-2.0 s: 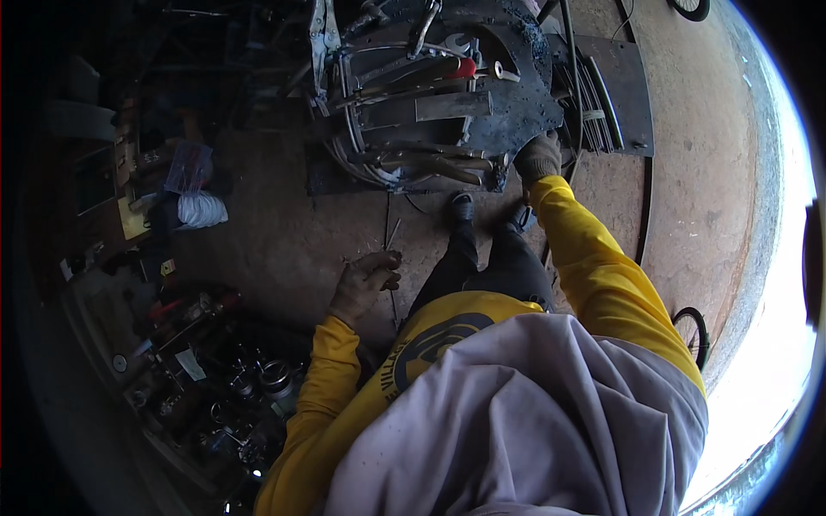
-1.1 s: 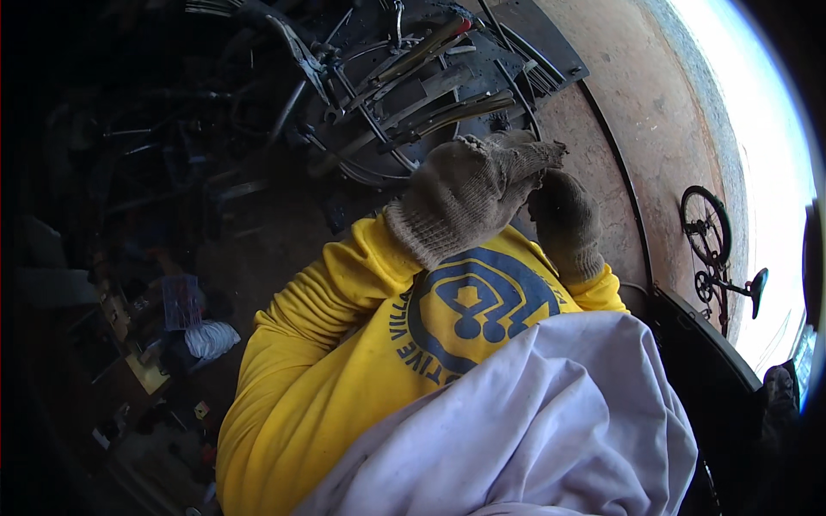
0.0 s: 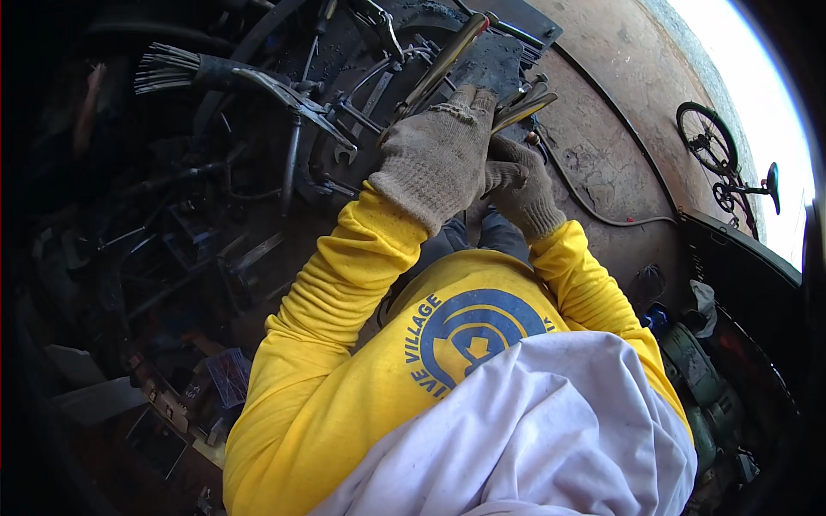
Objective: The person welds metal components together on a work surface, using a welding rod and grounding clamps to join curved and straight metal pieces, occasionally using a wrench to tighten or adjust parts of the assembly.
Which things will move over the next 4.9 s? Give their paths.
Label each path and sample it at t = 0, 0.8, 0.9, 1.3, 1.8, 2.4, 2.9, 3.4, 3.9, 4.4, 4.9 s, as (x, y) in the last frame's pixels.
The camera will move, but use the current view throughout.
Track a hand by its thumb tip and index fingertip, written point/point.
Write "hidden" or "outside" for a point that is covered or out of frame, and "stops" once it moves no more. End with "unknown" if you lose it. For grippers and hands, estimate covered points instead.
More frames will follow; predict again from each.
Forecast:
left hand: (506, 173)/(479, 99) (505, 164)/(476, 101) (503, 163)/(472, 99) (494, 162)/(471, 100) (458, 141)/(449, 102) (479, 142)/(453, 124) (458, 144)/(428, 132) (456, 160)/(418, 149) (467, 152)/(424, 146) (504, 108)/(451, 118) (497, 141)/(435, 94)
right hand: (471, 165)/(473, 141) (458, 170)/(467, 145) (456, 170)/(462, 144) (525, 151)/(509, 134) (493, 160)/(482, 152) (547, 169)/(524, 156) (536, 199)/(525, 185) (533, 177)/(521, 159) (536, 162)/(526, 143) (512, 197)/(503, 184) (525, 171)/(511, 156)

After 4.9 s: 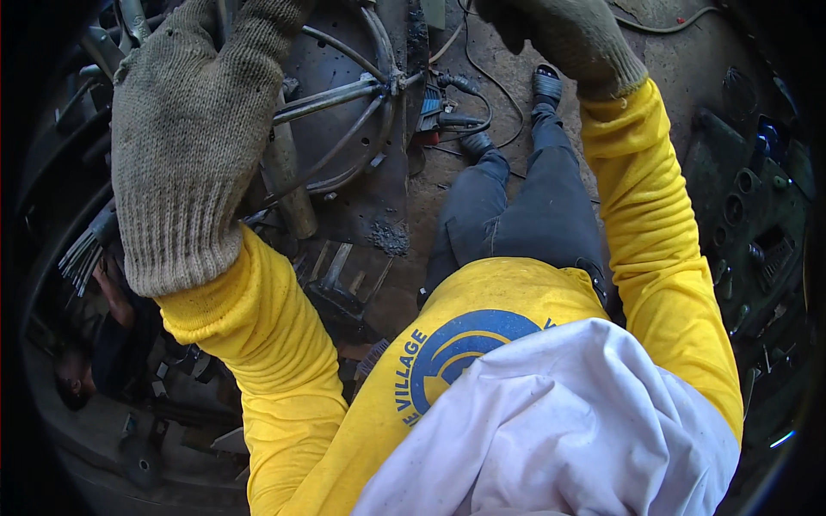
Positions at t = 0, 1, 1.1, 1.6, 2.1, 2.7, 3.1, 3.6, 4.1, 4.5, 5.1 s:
short thin metal rod: (338, 46) (332, 49) (331, 43) hidden hidden hidden hidden hidden hidden (338, 24) (331, 31)
electrode holder with welding rod: hidden hidden hidden hidden hidden hidden hidden hidden (804, 235) (676, 219) (639, 195)
left hand: outside/(238, 26) outside/(235, 47) outside/(235, 37) outside/(263, 25) outside (358, 3)/(313, 20) (371, 6)/(310, 17) outside outside outside/(260, 2) outside/(238, 11)
right hand: outside (518, 80)/(501, 68) (521, 86)/(505, 74) (542, 93)/(528, 77) (550, 45)/(530, 34) unknown

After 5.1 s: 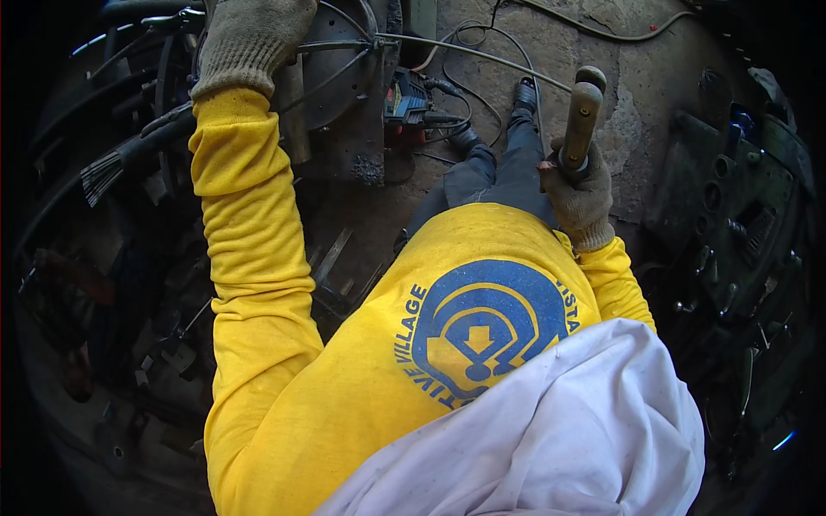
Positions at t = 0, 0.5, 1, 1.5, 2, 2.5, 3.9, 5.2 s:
electrode holder with welding rod: (580, 126) (575, 130) (572, 132) (564, 142) (558, 143) (557, 142) (567, 137) outside
right hand: (542, 164)/(556, 140) (538, 167)/(553, 142) (534, 169)/(550, 145) (532, 176)/(552, 149) (528, 178)/(551, 146) (527, 176)/(547, 151) (535, 175)/(553, 145) outside

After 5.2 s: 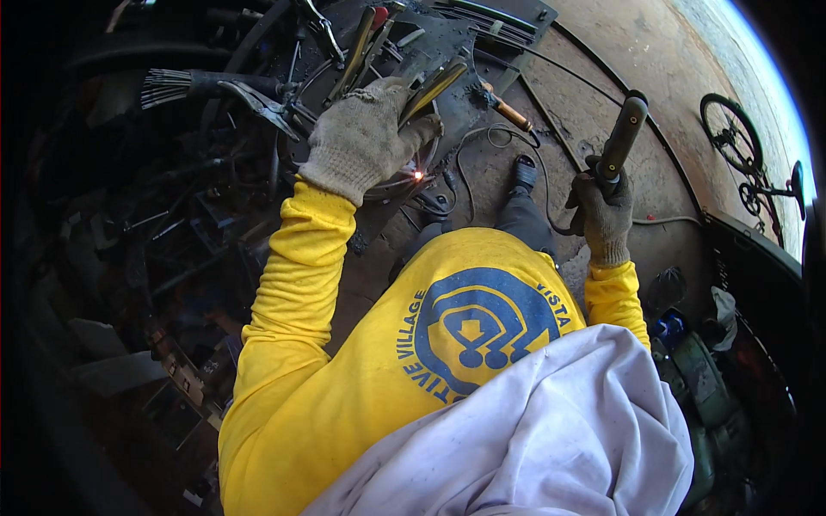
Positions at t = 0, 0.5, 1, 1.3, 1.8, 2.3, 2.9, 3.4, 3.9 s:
electrode holder with welding rod: (619, 142) (588, 76) (582, 59) (564, 67) (547, 51) (543, 52) (544, 53) (548, 44) (546, 51)
left hand: (436, 125)/(403, 89) (428, 129)/(403, 104) (438, 128)/(399, 94) (434, 136)/(398, 100) (429, 154)/(406, 106) (436, 158)/(404, 109) (439, 133)/(400, 111) (437, 145)/(406, 98) (441, 148)/(407, 103)
right hand: (580, 178)/(589, 158) (573, 124)/(569, 104) (564, 102)/(555, 78) (561, 108)/(548, 84) (551, 93)/(533, 71) (548, 93)/(531, 72) (548, 95)/(531, 74) (547, 88)/(533, 69) (550, 94)/(533, 74)

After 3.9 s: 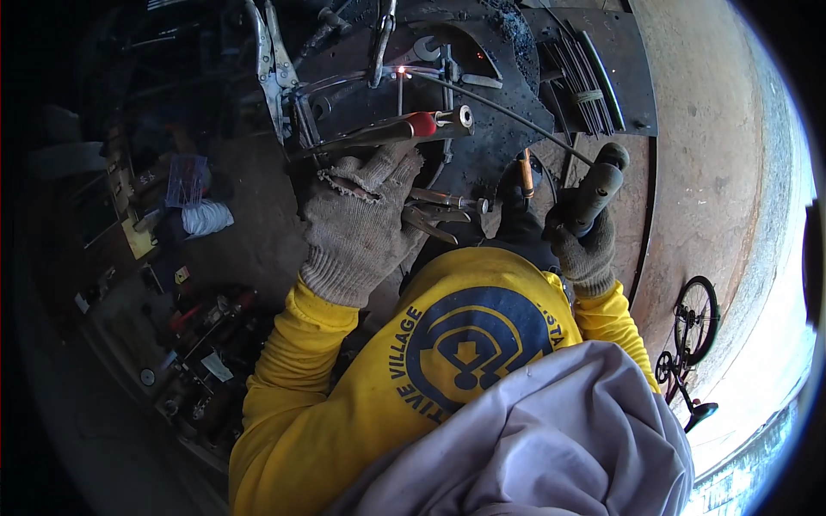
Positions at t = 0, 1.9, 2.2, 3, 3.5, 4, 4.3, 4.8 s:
electrode holder with welding rod: (595, 190) (614, 184) (607, 179) hidden hidden hidden hidden hidden
left hand: (412, 217)/(415, 158) (415, 207)/(414, 159) (414, 216)/(420, 156) (435, 184)/(422, 131) (442, 172)/(423, 140) (440, 178)/(418, 140) (438, 206)/(415, 164) (398, 249)/(392, 228)
right hand: (554, 226)/(563, 191) (566, 218)/(579, 184) (559, 217)/(573, 184) unknown

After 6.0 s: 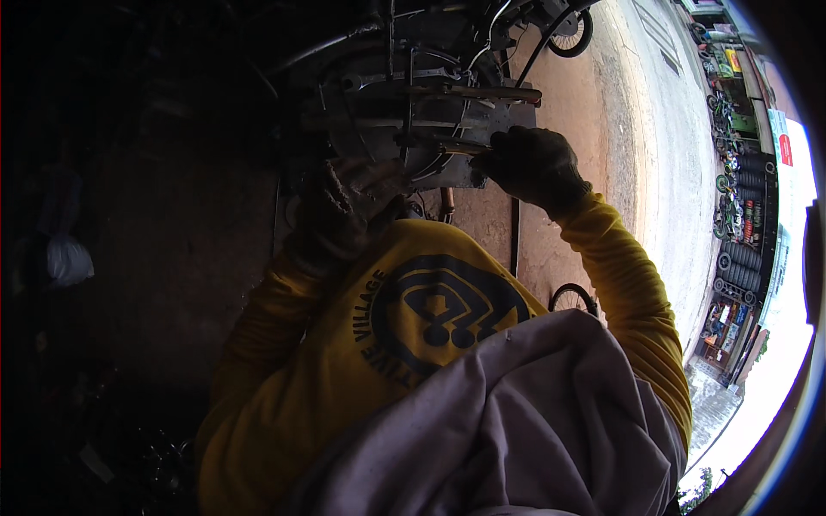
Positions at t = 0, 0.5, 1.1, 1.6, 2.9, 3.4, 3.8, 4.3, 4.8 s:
brass-toned locking pliers: (454, 147) (454, 146) (453, 144) (486, 157) (453, 167) (542, 172) (522, 121) (592, 126) hidden
left hand: (398, 206)/(404, 178) (401, 202)/(409, 172) (384, 208)/(384, 182) (450, 180)/(459, 153) (430, 180)/(441, 147) (425, 183)/(430, 165) (460, 199)/(473, 185) (458, 169)/(457, 150) (468, 101)/(453, 70)
right hand: (481, 169)/(488, 154) (480, 165)/(494, 157) (479, 161)/(487, 155) (485, 163)/(498, 150) (471, 198)/(473, 180) (551, 191)/(544, 203) (515, 133)/(514, 138) (529, 120)/(530, 95) (461, 92)/(469, 86)

